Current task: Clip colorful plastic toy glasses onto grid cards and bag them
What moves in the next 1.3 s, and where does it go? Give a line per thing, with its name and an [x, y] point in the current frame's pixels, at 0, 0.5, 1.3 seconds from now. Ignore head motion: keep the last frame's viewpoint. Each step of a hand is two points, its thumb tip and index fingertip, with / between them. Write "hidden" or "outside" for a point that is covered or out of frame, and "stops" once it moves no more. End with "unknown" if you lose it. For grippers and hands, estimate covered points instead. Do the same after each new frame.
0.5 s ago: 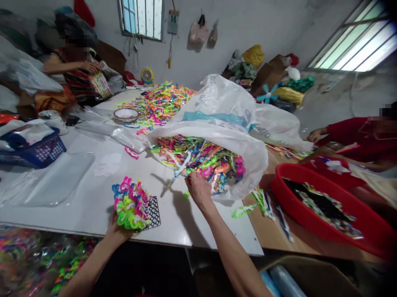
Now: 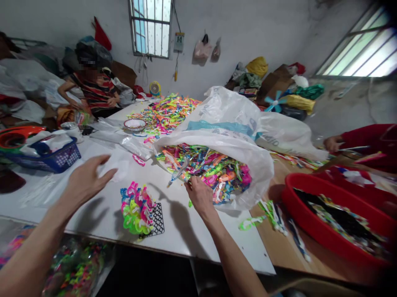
blue toy glasses: [178, 172] [172, 176] [162, 183]
right hand: [187, 185]/[190, 185] [185, 191]/[185, 189] [160, 217]/[159, 214]

